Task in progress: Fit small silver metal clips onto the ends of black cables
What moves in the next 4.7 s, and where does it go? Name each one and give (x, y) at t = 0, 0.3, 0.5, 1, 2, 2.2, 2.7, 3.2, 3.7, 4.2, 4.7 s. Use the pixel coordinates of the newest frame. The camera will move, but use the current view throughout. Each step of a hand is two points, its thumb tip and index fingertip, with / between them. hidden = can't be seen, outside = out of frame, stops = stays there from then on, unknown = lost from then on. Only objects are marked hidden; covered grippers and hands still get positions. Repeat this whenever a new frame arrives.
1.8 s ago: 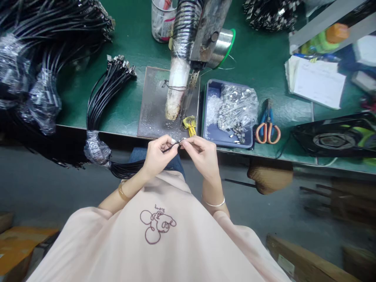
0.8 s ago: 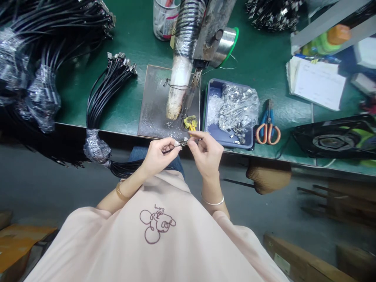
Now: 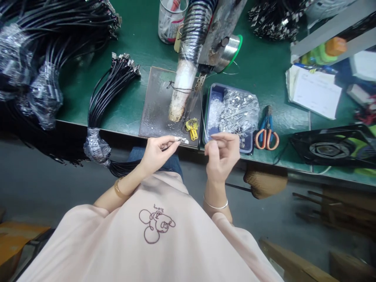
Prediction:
single black cable: (168, 146) (167, 141) (169, 139) (169, 137) (174, 145) (171, 155) hidden hidden hidden hidden hidden
single black cable: hidden hidden hidden hidden hidden hidden hidden (132, 101) (137, 139) (141, 140) (141, 138)
left hand: (181, 143)/(180, 146) (181, 138)/(177, 143) (181, 135)/(177, 141) (182, 132)/(177, 139) (182, 149)/(181, 153) (183, 158)/(181, 159) (139, 77)/(131, 86) (153, 95)/(150, 101) (177, 143)/(177, 148) (182, 142)/(181, 148) (179, 133)/(177, 142)
right hand: (210, 139)/(208, 138) (188, 142)/(187, 146) (185, 139)/(181, 144) (185, 136)/(181, 139) (190, 139)/(190, 143) (204, 138)/(206, 142) (204, 142)/(206, 146) (211, 145)/(212, 144) (192, 147)/(192, 149) (186, 142)/(185, 146) (187, 137)/(185, 141)

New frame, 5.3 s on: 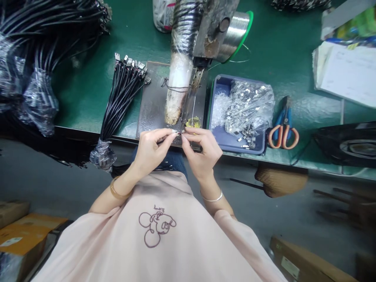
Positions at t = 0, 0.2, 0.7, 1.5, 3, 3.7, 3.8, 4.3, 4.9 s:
left hand: (176, 133)/(176, 141) (176, 134)/(176, 141) (176, 135)/(178, 142) (177, 136)/(178, 141) (178, 150)/(179, 153) (177, 143)/(177, 146) (177, 141)/(178, 144) (177, 136)/(179, 138) (178, 136)/(179, 139)
right hand: (184, 136)/(182, 140) (184, 137)/(183, 141) (184, 137)/(182, 142) (183, 137)/(183, 143) (186, 145)/(186, 149) (198, 147)/(197, 147) (216, 148)/(219, 143) (184, 137)/(183, 143) (184, 138)/(184, 147)

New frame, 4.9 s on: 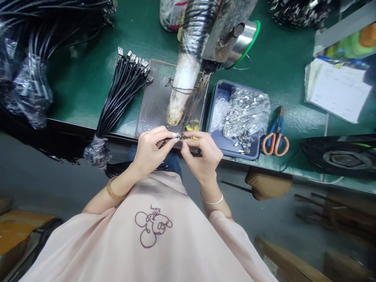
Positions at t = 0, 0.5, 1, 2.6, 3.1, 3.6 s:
plastic-wrapped bundle of black cables: (98, 150) (98, 150) (98, 150) (90, 155) (0, 96) outside
left hand: (178, 138)/(179, 140) (177, 140)/(178, 143) (174, 149)/(178, 151) (100, 147)/(97, 147) unknown
right hand: (184, 140)/(184, 148) (183, 143)/(184, 151) (182, 149)/(181, 155) (205, 162)/(207, 157) (193, 165)/(191, 162) (180, 173)/(177, 173)

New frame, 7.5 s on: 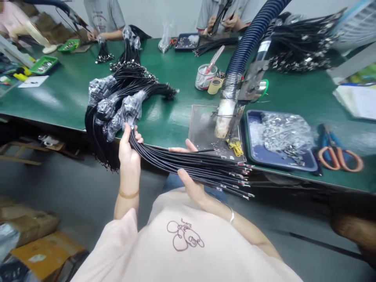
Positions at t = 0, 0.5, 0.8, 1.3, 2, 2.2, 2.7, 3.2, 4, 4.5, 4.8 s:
plastic-wrapped bundle of black cables: (132, 118) (139, 139) (143, 139) (144, 138) (139, 134) (136, 134) (140, 136) (139, 132) (149, 140) (150, 137) (150, 137)
small silver metal clip: hidden hidden hidden hidden hidden hidden hidden hidden (288, 155) (276, 152) (285, 152)
left hand: (125, 120)/(130, 126) (141, 137)/(148, 149) (153, 140)/(152, 154) (152, 141)/(152, 157) (184, 139)/(177, 127) (184, 131)/(176, 128) (189, 129)/(182, 131) (188, 122)/(180, 120) (203, 133)/(199, 137) (217, 132)/(211, 134) (231, 157)/(223, 157)

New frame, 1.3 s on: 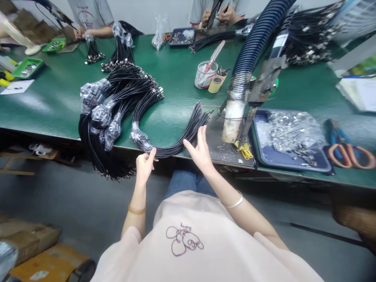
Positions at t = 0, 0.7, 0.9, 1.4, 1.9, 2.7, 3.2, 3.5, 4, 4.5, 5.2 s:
plastic-wrapped bundle of black cables: (144, 143) (139, 140) (136, 141) (140, 142) (139, 138) (150, 147) (152, 144) stops
small silver metal clip: hidden hidden hidden hidden hidden (300, 155) (287, 153) (300, 155) (248, 160) (242, 159) (244, 162)
left hand: (154, 148)/(155, 165) (188, 144)/(179, 131) (187, 135)/(178, 131) (193, 133)/(185, 135) (191, 125)/(181, 123) (208, 136)/(203, 140) (230, 140)/(220, 140) (243, 163)/(233, 163) (247, 162)/(239, 163) (246, 162)/(239, 165) (246, 162)/(241, 169)
right hand: (182, 140)/(197, 123) (279, 164)/(277, 154) (261, 163)/(258, 154) (304, 177)/(297, 185) (307, 146)/(297, 150) (297, 157)/(306, 161) (286, 155)/(291, 158) (298, 154)/(304, 160) (250, 164)/(250, 165) (243, 160)/(243, 162) (246, 163)/(247, 164)

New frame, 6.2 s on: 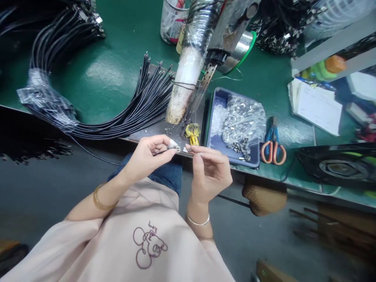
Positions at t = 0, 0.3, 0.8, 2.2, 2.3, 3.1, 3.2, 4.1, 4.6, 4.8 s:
single black cable: (112, 163) (111, 162) (111, 160) (113, 157) stops
small silver metal clip: (186, 149) (182, 147) (181, 145) (182, 137) (182, 137) (183, 138) (183, 139) (182, 138) (182, 137) (182, 142)
left hand: (180, 152)/(174, 154) (181, 150)/(178, 153) (178, 147)/(177, 150) (182, 139)/(179, 141) (182, 139)/(179, 140) (181, 142)/(177, 143) (182, 143)/(177, 145) (179, 144)/(177, 146) (179, 142)/(178, 143) (181, 145)/(176, 147)
right hand: (193, 154)/(195, 155) (184, 153)/(184, 154) (185, 150)/(185, 151) (185, 144)/(184, 148) (185, 143)/(184, 147) (185, 143)/(185, 148) (185, 143)/(184, 148) (185, 142)/(182, 146) (185, 141)/(182, 145) (188, 142)/(187, 145)

